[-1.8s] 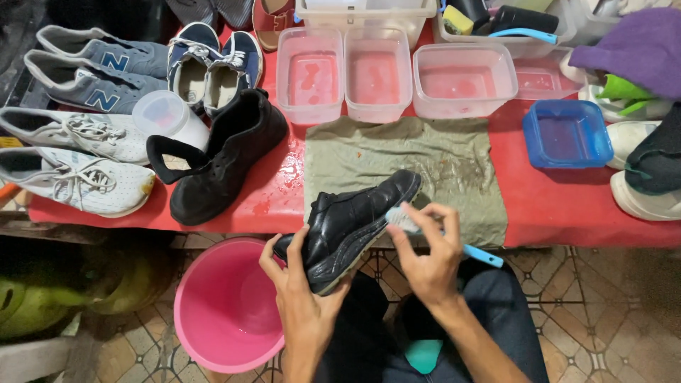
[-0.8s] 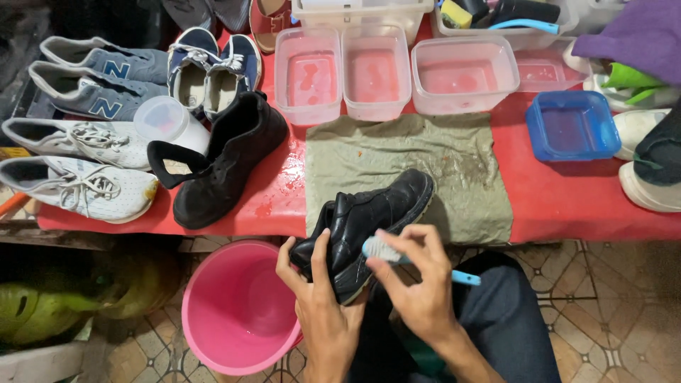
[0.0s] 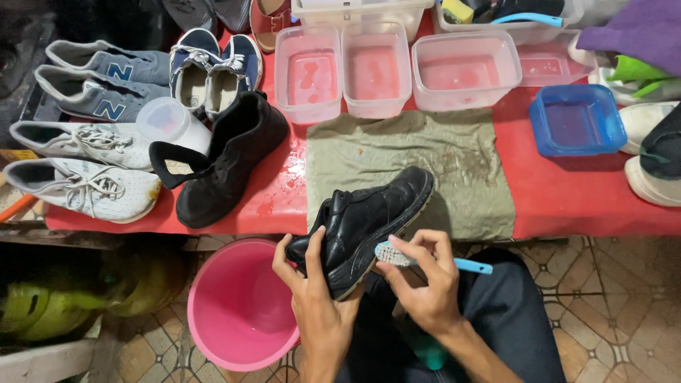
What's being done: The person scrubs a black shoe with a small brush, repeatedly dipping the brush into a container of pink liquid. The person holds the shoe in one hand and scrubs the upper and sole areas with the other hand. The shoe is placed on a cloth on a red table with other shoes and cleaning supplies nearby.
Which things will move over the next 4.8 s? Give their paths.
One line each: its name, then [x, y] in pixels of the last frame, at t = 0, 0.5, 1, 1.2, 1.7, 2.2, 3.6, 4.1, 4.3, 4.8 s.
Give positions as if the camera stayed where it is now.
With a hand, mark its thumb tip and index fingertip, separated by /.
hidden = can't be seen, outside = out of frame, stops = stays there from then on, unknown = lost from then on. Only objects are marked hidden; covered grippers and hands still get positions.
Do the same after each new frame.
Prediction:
small blue-handled brush: [430, 260] [440, 243] [429, 252] [429, 252] [403, 270] [398, 279] [460, 229] [464, 230] [440, 247] [423, 255]
right hand: [390, 251]/[401, 228] [401, 231]/[413, 208] [395, 239]/[407, 216] [392, 243]/[404, 219] [373, 265]/[377, 239] [367, 272]/[371, 245] [412, 216]/[425, 196] [426, 218]/[435, 200] [414, 240]/[425, 222] [392, 244]/[404, 222]

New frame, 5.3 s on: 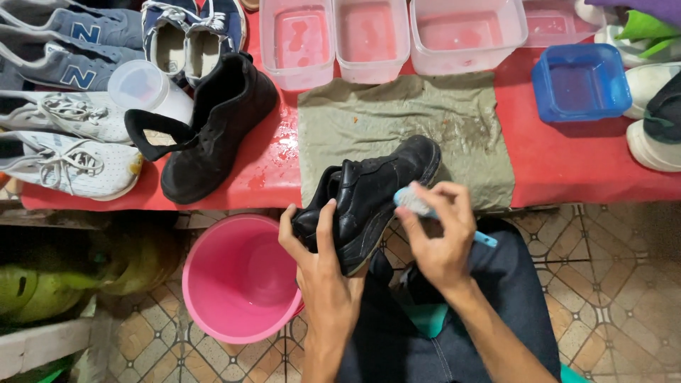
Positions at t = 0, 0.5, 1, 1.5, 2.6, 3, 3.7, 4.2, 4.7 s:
black leather shoe: [367, 201] [370, 199] [366, 199] [368, 195] [356, 199] [351, 198] [358, 199] [373, 199] [427, 198]
small blue-handled brush: [443, 218] [416, 239] [409, 246] [438, 226] [397, 259] [440, 217] [485, 180] [484, 253] [529, 259]
left hand: [365, 254]/[332, 205] [368, 250]/[332, 204] [359, 259]/[327, 205] [363, 254]/[329, 202] [351, 252]/[311, 206] [357, 250]/[309, 203] [353, 251]/[301, 201] [337, 238]/[315, 208] [430, 246]/[419, 233]
right hand: [403, 209]/[416, 186] [384, 239]/[388, 212] [369, 251]/[373, 222] [392, 230]/[405, 206] [363, 256]/[367, 225] [397, 205]/[410, 183] [439, 164]/[442, 147] [457, 256]/[450, 228] [494, 259]/[487, 224]

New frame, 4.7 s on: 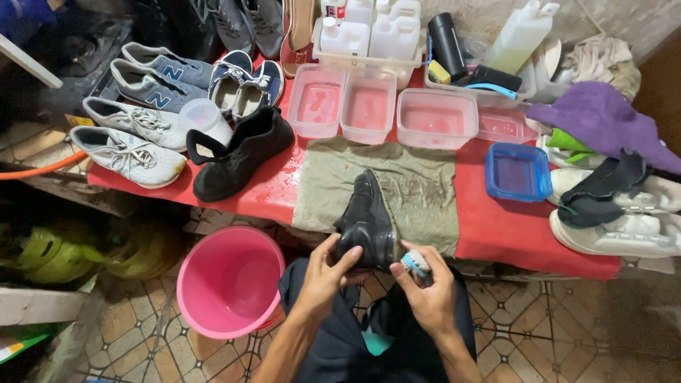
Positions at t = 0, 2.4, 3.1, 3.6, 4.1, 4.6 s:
black leather shoe: [367, 221] [374, 209] [385, 192] [384, 190] [388, 187] [389, 194]
small blue-handled brush: [420, 270] [540, 367] [444, 119] [447, 117] [464, 134] [479, 140]
left hand: [362, 252]/[359, 245] [378, 247]/[363, 242] [404, 226]/[401, 214] [408, 226]/[399, 202] [416, 205]/[404, 169] [418, 210]/[413, 180]
right hand: [396, 265]/[402, 245] [538, 379]/[538, 374] [463, 126]/[463, 121] [465, 124]/[463, 124] [476, 153]/[471, 150] [483, 159]/[481, 158]

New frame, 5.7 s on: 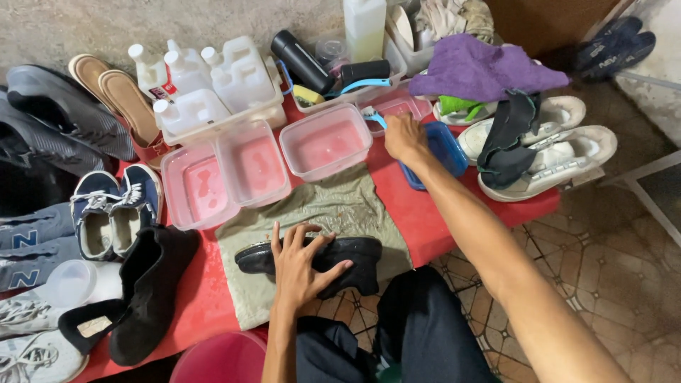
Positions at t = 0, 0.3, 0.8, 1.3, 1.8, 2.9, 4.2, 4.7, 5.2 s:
black leather shoe: [313, 260] [312, 261] [309, 264] [307, 264] [304, 264] [305, 272] [301, 266] stops
small blue-handled brush: [384, 122] [382, 123] [393, 129] [399, 107] [412, 105] [386, 214] [386, 255] [379, 252] [388, 255]
left hand: [350, 261]/[334, 236] [351, 263]/[333, 238] [346, 265]/[329, 241] [345, 266]/[327, 243] [343, 266]/[324, 243] [343, 272]/[325, 248] [323, 243]/[317, 244] stops
right hand: [390, 129]/[386, 126] [388, 133]/[386, 128] [402, 133]/[397, 132] [408, 119]/[410, 113] [420, 124]/[419, 107] [392, 232]/[391, 214] [376, 258]/[374, 240] [362, 252]/[362, 234] [374, 256]/[373, 238]

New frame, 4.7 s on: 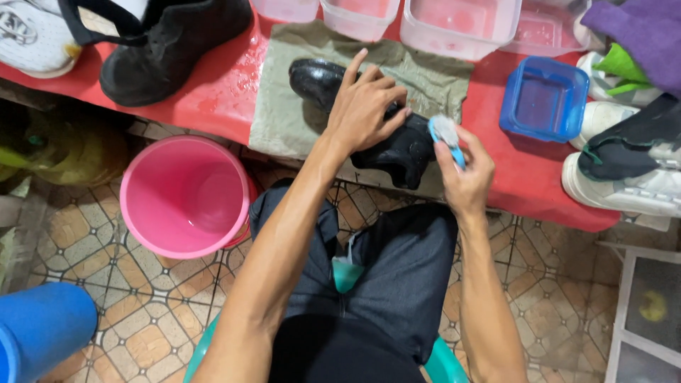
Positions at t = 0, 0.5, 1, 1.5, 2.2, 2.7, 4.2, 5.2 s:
small blue-handled brush: [456, 154] [464, 163] [461, 157] [456, 160] [463, 181] [437, 175] [447, 175] [439, 183]
left hand: [412, 106]/[399, 105] [410, 109]/[400, 105] [410, 116]/[398, 111] [409, 117]/[397, 112] [408, 107]/[395, 108] [401, 101]/[400, 99] [413, 107]/[408, 94] [414, 101]/[413, 89]
right hand: [440, 143]/[452, 126] [450, 154]/[460, 137] [445, 146]/[456, 130] [441, 148]/[450, 135] [448, 158]/[463, 146] [420, 145]/[438, 129] [440, 151]/[462, 142] [428, 158]/[448, 150]

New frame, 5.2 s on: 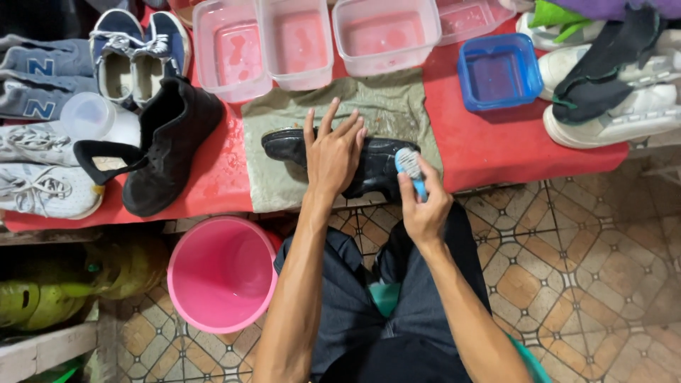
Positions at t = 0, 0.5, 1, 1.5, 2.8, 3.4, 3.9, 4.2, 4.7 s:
small blue-handled brush: [418, 186] [437, 184] [429, 182] [420, 188] [444, 198] [426, 181] [437, 177] [440, 166] [436, 161]
right hand: [398, 169]/[414, 155] [427, 172]/[438, 161] [418, 169]/[429, 157] [405, 176]/[417, 161] [429, 186]/[443, 167] [406, 166]/[422, 149] [426, 167]/[435, 156] [422, 159]/[430, 148] [421, 154]/[426, 144]

